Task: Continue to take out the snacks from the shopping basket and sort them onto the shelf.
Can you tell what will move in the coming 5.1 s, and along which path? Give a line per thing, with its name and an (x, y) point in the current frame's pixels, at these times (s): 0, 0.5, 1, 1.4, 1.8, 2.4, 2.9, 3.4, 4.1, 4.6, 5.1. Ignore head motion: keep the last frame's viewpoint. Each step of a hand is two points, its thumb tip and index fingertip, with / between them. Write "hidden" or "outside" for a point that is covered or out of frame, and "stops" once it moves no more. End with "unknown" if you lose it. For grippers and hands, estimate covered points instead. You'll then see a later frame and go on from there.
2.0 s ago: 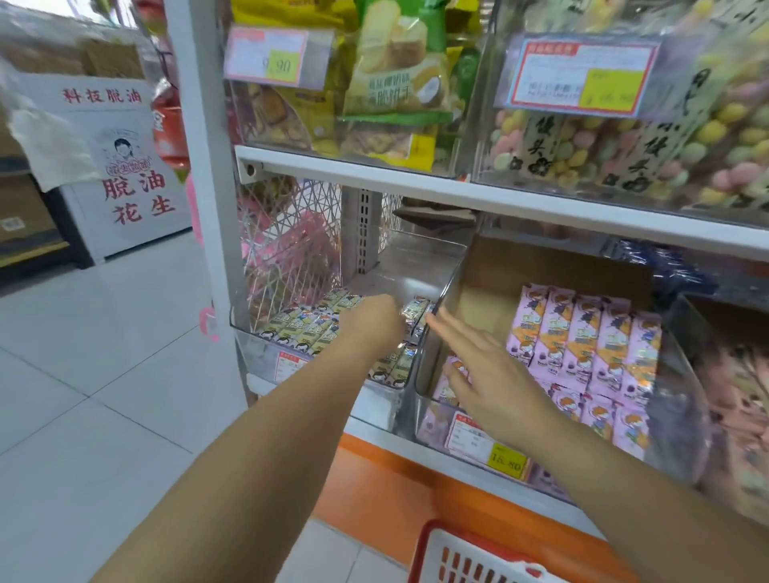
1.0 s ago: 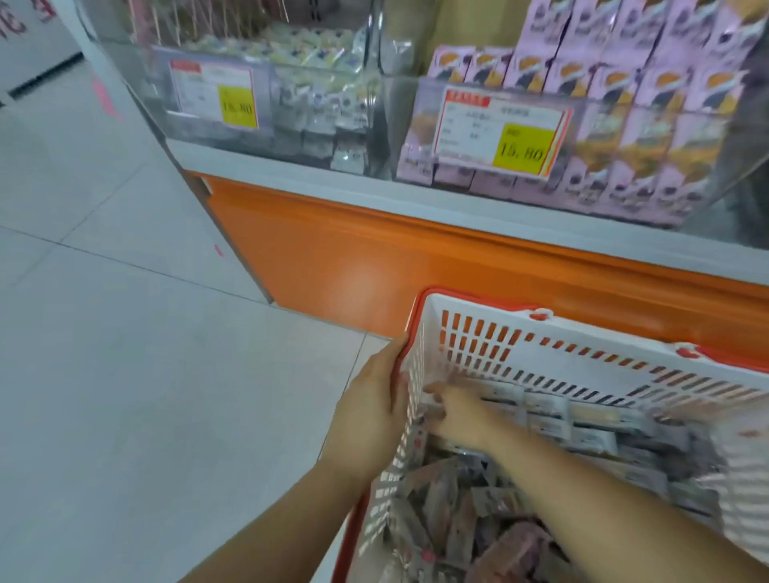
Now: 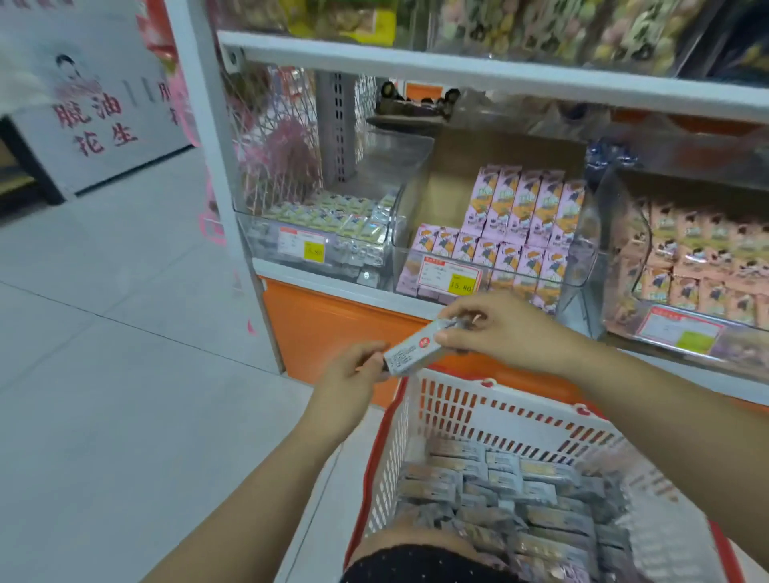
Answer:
yellow-green snack packet: (423, 346) (379, 306) (333, 164) (370, 196) stops
yellow-green snack packet: hidden hidden hidden hidden hidden (424, 469) (425, 483) (430, 470) (399, 372) (335, 259) (333, 161)
left hand: (378, 353)/(388, 340) (362, 344)/(351, 314) (335, 176)/(317, 177) (365, 203)/(352, 212) (355, 209)/(357, 208) (389, 397)/(398, 372) (403, 402)/(408, 380) (400, 406)/(406, 380) (384, 384)/(389, 367) (341, 269)/(331, 263) (333, 166)/(325, 170)
right hand: (433, 334)/(432, 324) (405, 295)/(382, 256) (417, 208)/(392, 177) (418, 219)/(388, 179) (420, 219)/(390, 178) (445, 400)/(432, 399) (449, 486)/(445, 473) (454, 467)/(449, 475) (442, 387)/(418, 348) (343, 302)/(349, 267) (390, 224)/(376, 191)

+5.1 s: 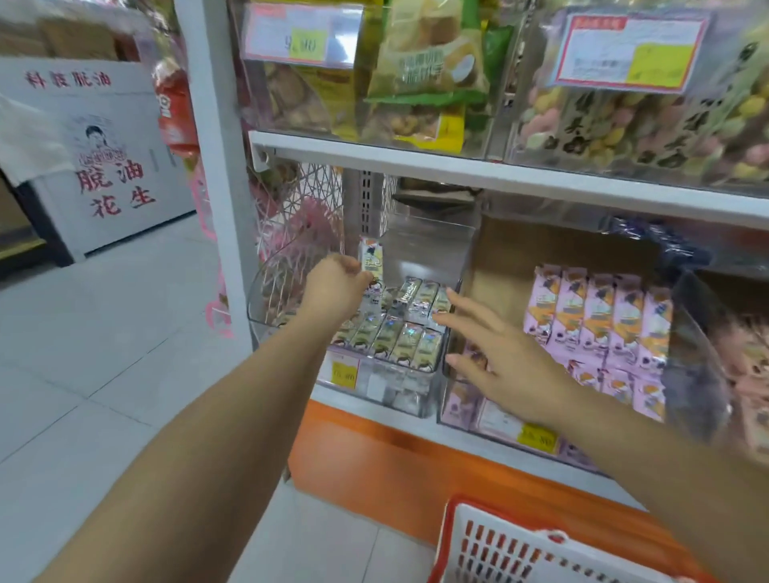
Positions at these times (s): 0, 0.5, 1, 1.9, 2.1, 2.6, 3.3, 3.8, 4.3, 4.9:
yellow-green snack packet: (371, 264) (394, 289) stops
yellow-green snack packet: hidden hidden hidden outside outside outside (486, 561) (425, 445) (358, 284) (377, 285)
left hand: (370, 268)/(359, 269) (377, 292)/(383, 289) (396, 294)/(410, 270) (447, 559)/(450, 522) (445, 559)/(448, 523) (449, 562)/(454, 534) outside/(474, 555) (362, 436)/(355, 438) (353, 284)/(344, 285) (374, 282)/(364, 284)
right hand: (445, 350)/(426, 307) (443, 355)/(423, 311) (464, 392)/(442, 369) outside outside (522, 576)/(512, 572) (493, 486)/(481, 441) (437, 450)/(465, 452) (440, 331)/(428, 293) (442, 333)/(428, 292)

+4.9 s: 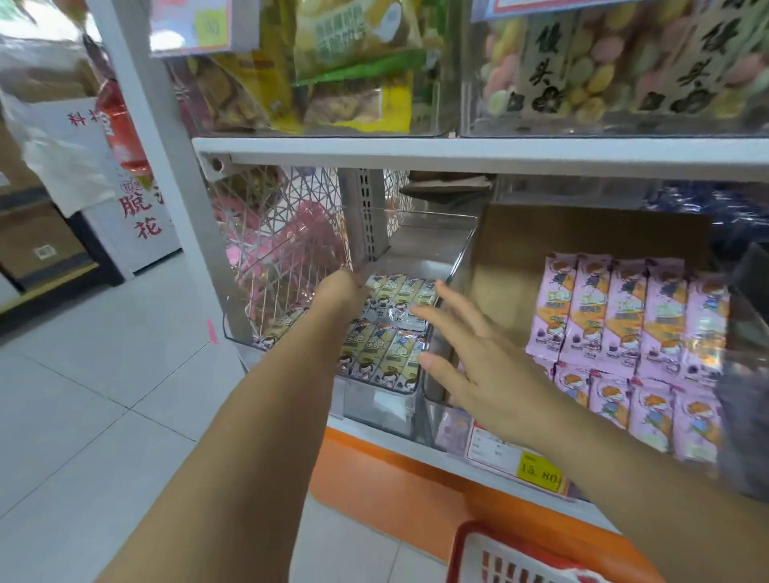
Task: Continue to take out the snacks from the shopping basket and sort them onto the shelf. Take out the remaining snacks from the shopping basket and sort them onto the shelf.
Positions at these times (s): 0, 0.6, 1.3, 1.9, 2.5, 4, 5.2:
yellow-green snack packet: outside outside outside outside outside (268, 464) (359, 279)
left hand: (367, 287)/(358, 290) (356, 293)/(369, 270) outside/(478, 560) outside/(470, 559) outside/(465, 556) (306, 507)/(330, 474) (335, 297)/(350, 271)
right hand: (417, 349)/(403, 300) (428, 359)/(409, 328) outside outside outside outside/(256, 489) (414, 336)/(397, 310)

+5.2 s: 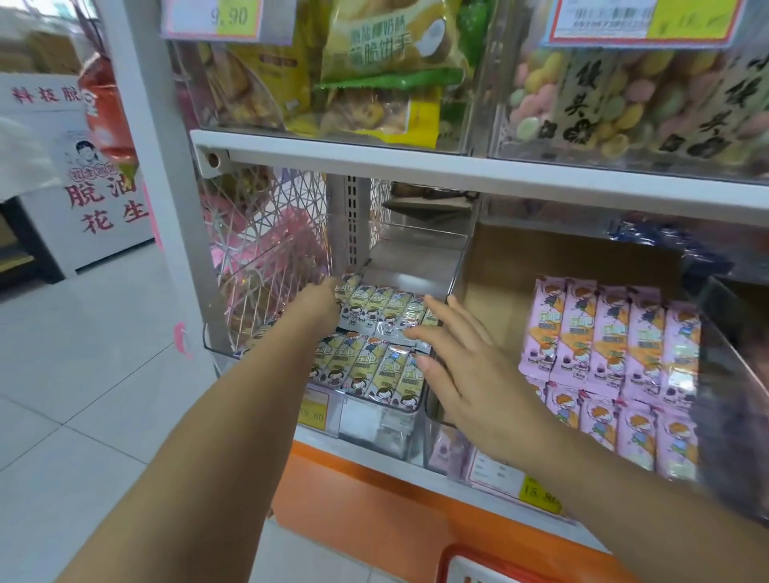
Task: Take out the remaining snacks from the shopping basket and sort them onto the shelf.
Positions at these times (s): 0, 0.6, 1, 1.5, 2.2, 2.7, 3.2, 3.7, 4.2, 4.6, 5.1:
yellow-green snack packet: hidden hidden hidden outside outside outside outside outside (303, 272) (324, 289) (324, 290)
left hand: (320, 307)/(335, 282) (323, 317)/(351, 284) outside/(440, 571) outside outside outside outside (327, 578)/(295, 496) (289, 274)/(287, 255) (306, 293)/(309, 291) (295, 313)/(313, 301)
right hand: (424, 353)/(398, 325) (425, 366)/(407, 312) outside outside outside outside outside outside (404, 356)/(412, 343) (415, 356)/(412, 348) (405, 351)/(403, 335)

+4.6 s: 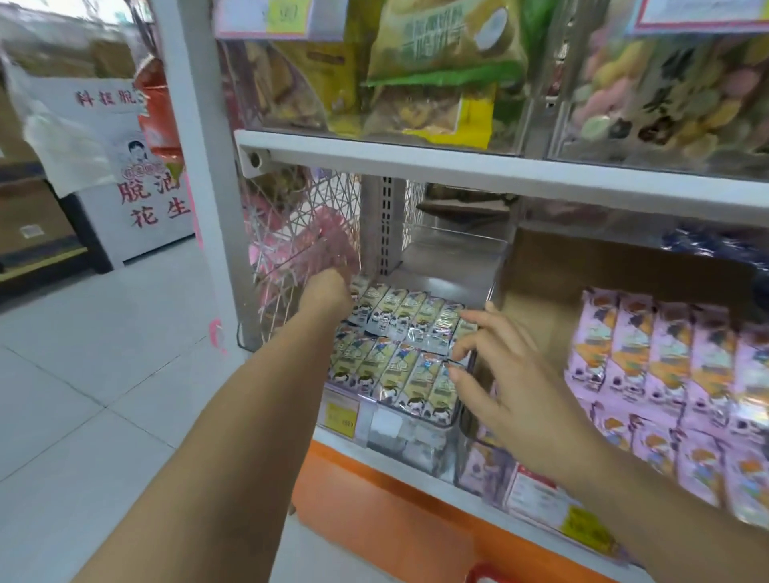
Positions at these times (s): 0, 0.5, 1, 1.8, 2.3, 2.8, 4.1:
yellow-green snack packet: hidden hidden hidden outside outside outside (351, 282)
left hand: (338, 294)/(341, 293) (327, 315)/(345, 303) outside/(458, 577) outside outside outside (317, 291)/(329, 296)
right hand: (453, 369)/(448, 360) (442, 363)/(440, 345) outside outside outside outside (449, 352)/(430, 340)

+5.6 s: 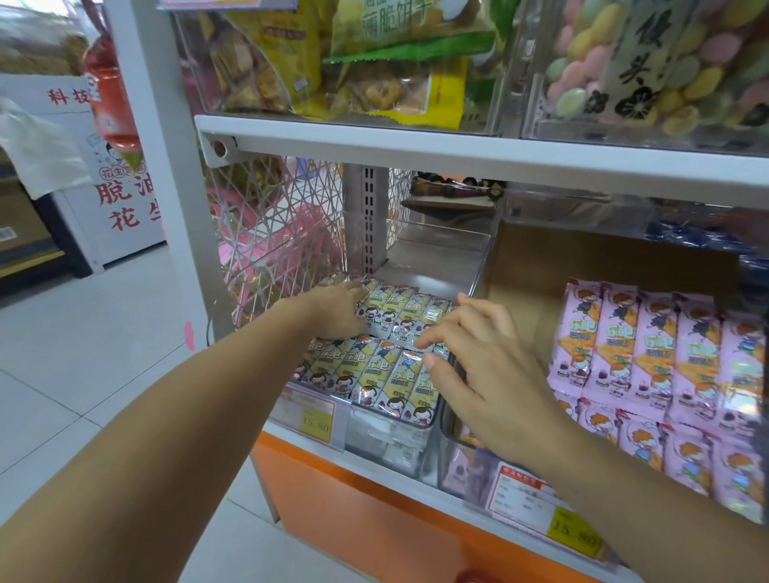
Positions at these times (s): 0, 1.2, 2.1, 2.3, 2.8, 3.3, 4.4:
yellow-green snack packet: hidden hidden outside outside outside (390, 323) hidden
left hand: (368, 321)/(366, 281) outside outside outside outside (377, 333)/(380, 298) outside/(417, 571)
right hand: (428, 347)/(413, 343) outside outside outside outside/(393, 517) (477, 474)/(465, 414) outside

